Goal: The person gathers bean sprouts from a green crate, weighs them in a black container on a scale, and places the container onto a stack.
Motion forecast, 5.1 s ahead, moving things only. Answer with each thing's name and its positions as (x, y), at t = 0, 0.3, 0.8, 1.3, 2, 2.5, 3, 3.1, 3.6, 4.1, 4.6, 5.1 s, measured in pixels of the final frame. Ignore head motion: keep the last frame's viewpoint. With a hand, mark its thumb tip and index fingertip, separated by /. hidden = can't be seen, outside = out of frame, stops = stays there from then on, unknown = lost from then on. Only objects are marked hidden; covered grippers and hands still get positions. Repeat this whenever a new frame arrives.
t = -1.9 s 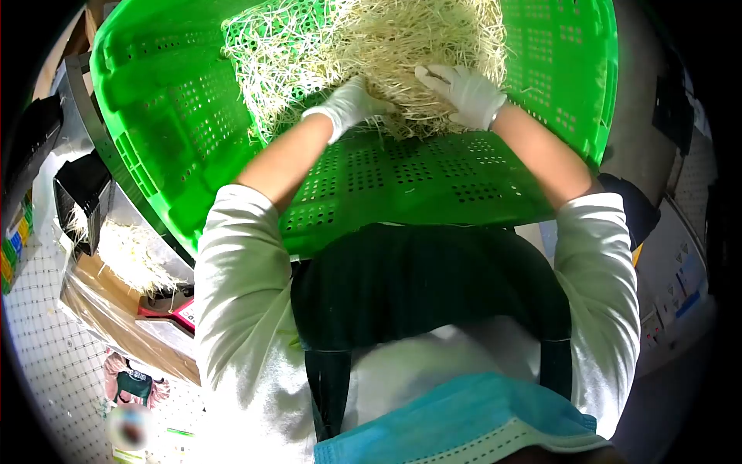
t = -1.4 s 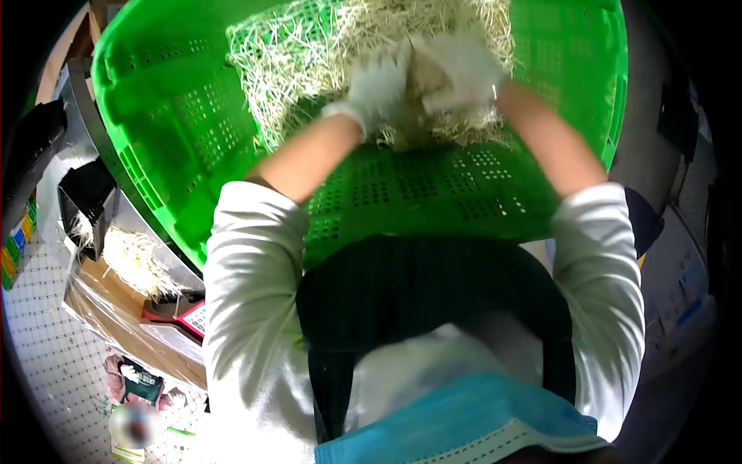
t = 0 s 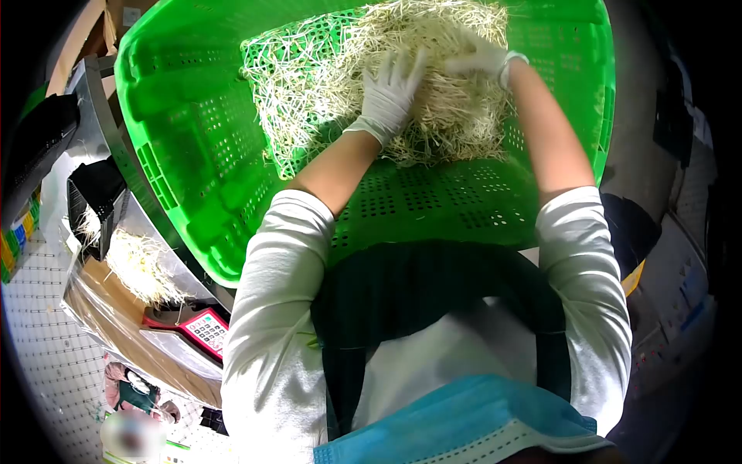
black plastic container: (97, 205) (97, 205) (97, 205) (95, 202) (107, 246) (323, 148) (186, 381) (189, 384) (187, 369) (185, 365) (187, 383) (193, 395)
bunch of bean sprouts: (441, 72) (419, 81) (421, 54) (419, 62) (445, 79) (310, 160) (188, 389) (192, 393) (186, 378) (180, 371) (184, 391) (195, 403)
left hand: (414, 90)/(427, 52) (409, 93)/(396, 36) (137, 184)/(124, 136) (89, 231)/(83, 234) (87, 311)/(79, 286) (326, 218)/(274, 168) (202, 393)/(186, 390) (202, 393)/(191, 391) (187, 377)/(173, 388) (191, 367)/(175, 380) (195, 386)/(175, 396) (197, 401)/(188, 404)
right hand: (442, 68)/(455, 32) (417, 111)/(433, 41) (427, 79)/(450, 17) (423, 79)/(447, 14) (459, 103)/(468, 24) (341, 173)/(255, 113) (200, 376)/(166, 393) (202, 382)/(172, 395) (194, 366)/(173, 375) (162, 363)/(160, 363) (67, 288)/(57, 280) (152, 378)/(145, 379)

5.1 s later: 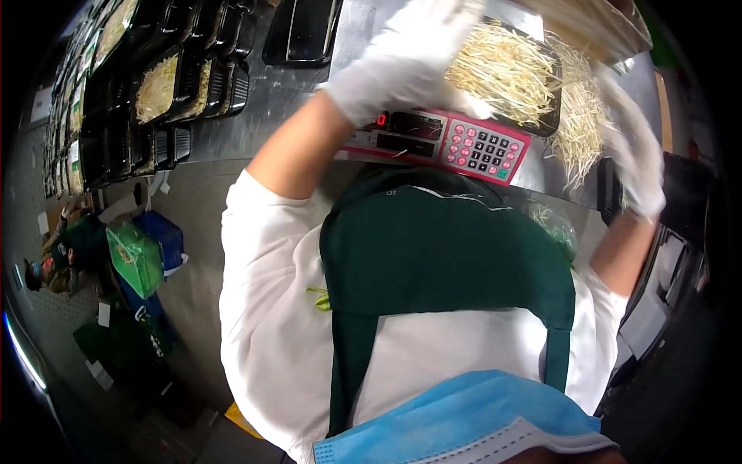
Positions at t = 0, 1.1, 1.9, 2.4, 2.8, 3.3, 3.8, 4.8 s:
black plastic container: (496, 74) (496, 74) (503, 68) (486, 68) (498, 72) (490, 68) (488, 68) (471, 70)
bunch of bean sprouts: (499, 72) (499, 72) (508, 69) (486, 66) (516, 79) (488, 67) (488, 69) (472, 68)
left hand: (487, 70)/(490, 23) (455, 86)/outside (491, 99)/(498, 13) (441, 41)/(447, 24) (502, 74)/(504, 24) (377, 33)/outside (464, 36)/(480, 21) (449, 107)/outside
right hand: (604, 125)/(606, 85) (553, 56)/(544, 32) (544, 96)/(546, 45) (537, 92)/(531, 28) (581, 92)/(571, 72) (651, 201)/(653, 194) (562, 117)/(588, 57) outside

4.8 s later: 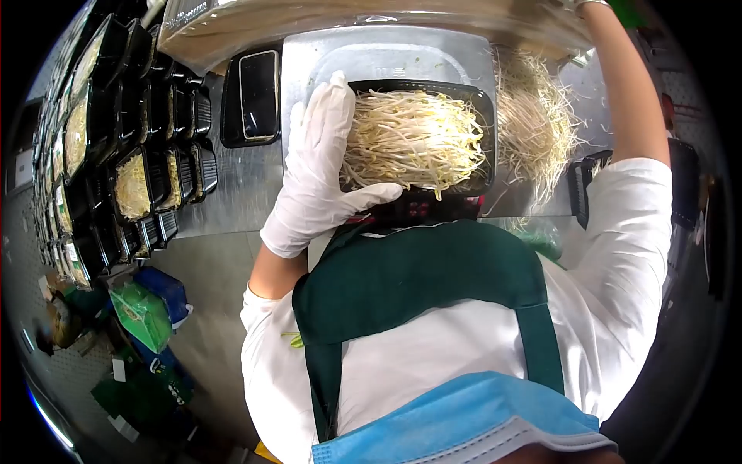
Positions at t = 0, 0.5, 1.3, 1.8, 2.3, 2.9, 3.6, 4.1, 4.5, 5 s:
black plastic container: (412, 139) (416, 137) (415, 126) (405, 126) (405, 126) (404, 118) (406, 117) (406, 117) (406, 117) (333, 118)
clear plastic lid: hidden hidden outside outside (389, 95) (406, 110) (406, 115) (406, 115) (406, 115) (333, 116)
bunch of bean sprouts: (412, 139) (440, 136) (431, 127) (402, 127) (402, 127) (402, 119) (404, 116) (404, 116) (404, 116) (330, 117)
left hand: (392, 193)/(350, 86) (448, 164)/(424, 80) (428, 183)/(403, 59) (370, 219)/(284, 101) (292, 129)/(279, 85) (344, 73)/(352, 72) (312, 79)/(310, 50) (230, 216)/(246, 201) (278, 188)/(297, 190) (304, 165)/(317, 155)

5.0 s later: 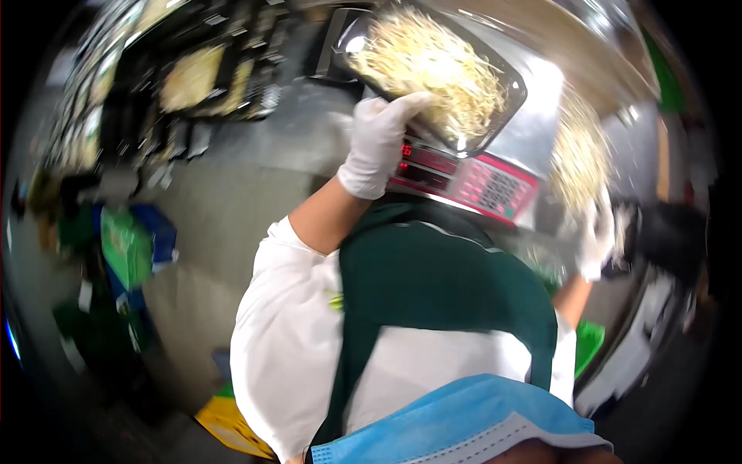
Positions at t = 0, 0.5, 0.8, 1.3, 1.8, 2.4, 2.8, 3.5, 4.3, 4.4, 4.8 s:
black plastic container: (431, 77) (166, 75) hidden hidden hidden hidden hidden hidden hidden hidden hidden
black plastic container: (621, 238) (621, 238) (621, 238) (621, 238) (621, 238) (621, 238) (621, 238) (625, 216) (511, 378) (513, 385) (581, 297)
clear plastic lid: (431, 75) (166, 73) hidden hidden hidden hidden hidden hidden hidden hidden hidden
bunch of bean sprouts: (429, 74) (165, 73) hidden hidden hidden hidden hidden hidden hidden hidden hidden
bunch of bean sprouts: hidden hidden hidden (520, 328) (520, 328) (520, 309) (517, 317) (524, 326) (517, 389) (521, 395) (581, 305)
left hand: (410, 93)/(418, 93) (146, 109)/(178, 112) (445, 184)/(445, 189) (544, 332)/(549, 329) (545, 326)/(548, 315) (543, 326)/(545, 313) (598, 294)/(603, 277) (644, 183)/(641, 169) (522, 371)/(534, 370) (522, 377)/(534, 376) (573, 297)/(579, 266)
right hand: (589, 204)/(599, 190) (560, 210)/(566, 192) (533, 259)/(540, 245) (513, 387)/(524, 384) (502, 342)/(510, 337) (509, 302)/(521, 295) (506, 309)/(524, 311) (517, 330)/(526, 324) (504, 409)/(527, 410) (509, 398)/(527, 397) (500, 392)/(509, 395)

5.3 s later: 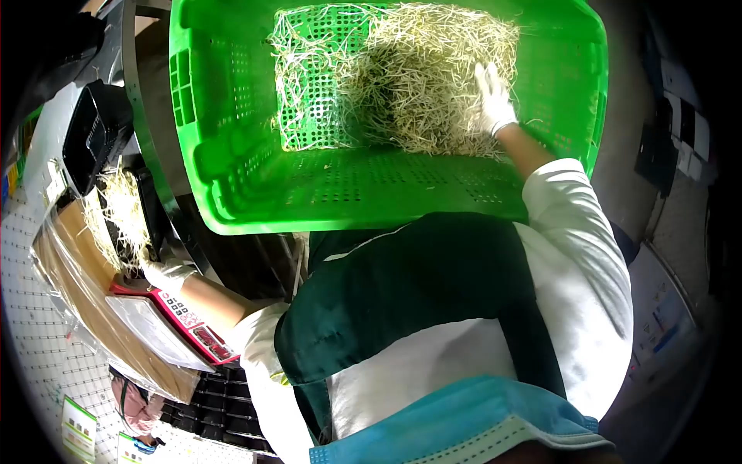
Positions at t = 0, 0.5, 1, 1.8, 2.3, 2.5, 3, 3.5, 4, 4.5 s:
heap of bean sprouts: (431, 81) (432, 80) (429, 73) (405, 71) (397, 77) (403, 70) (391, 71) (404, 74) (425, 72) (420, 77)
left hand: (137, 250)/(145, 240) (249, 96)/(243, 80) (362, 74)/(353, 79) (294, 66)/(288, 72) (333, 96)/(332, 113) (295, 55)/(300, 68) (427, 74)/(403, 36) (434, 81)/(418, 64) (441, 4)/(438, 9) (476, 78)/(454, 54)
right hand: (476, 110)/(476, 65) (419, 57)/(441, 34) (405, 86)/(429, 62) (327, 93)/(327, 64) (346, 119)/(365, 93) (305, 82)/(326, 50) (399, 24)/(390, 1) (396, 17)/(405, 10) (453, 11)/(441, 7) (440, 24)/(445, 30)

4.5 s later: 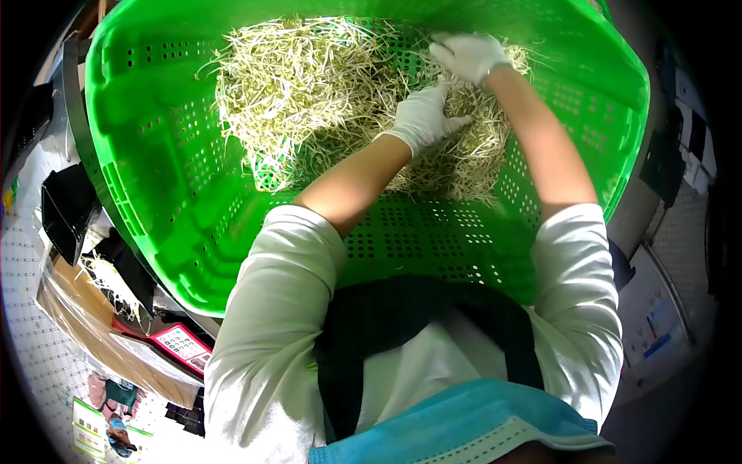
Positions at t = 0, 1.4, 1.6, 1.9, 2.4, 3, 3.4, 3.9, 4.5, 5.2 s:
heap of bean sprouts: (406, 110) (414, 118) (443, 110) (370, 107) (357, 127) (356, 121) (352, 122) (358, 134) (373, 112) (381, 115)
left hand: (472, 123)/(449, 86) (440, 168)/(445, 158) (441, 147)/(446, 126) (299, 180)/(299, 166) (268, 261)/(263, 253) (255, 263)/(255, 264) (252, 267)/(252, 270) (261, 263)/(249, 247) (338, 113)/(352, 71) (357, 129)/(383, 92)
right hand: (434, 47)/(440, 51) (463, 105)/(464, 98) (479, 77)/(471, 69) (385, 184)/(399, 132) (340, 65)/(337, 44) (374, 122)/(327, 80) (388, 111)/(335, 75) (427, 110)/(403, 37) (405, 134)/(397, 74) (411, 77)/(425, 29)

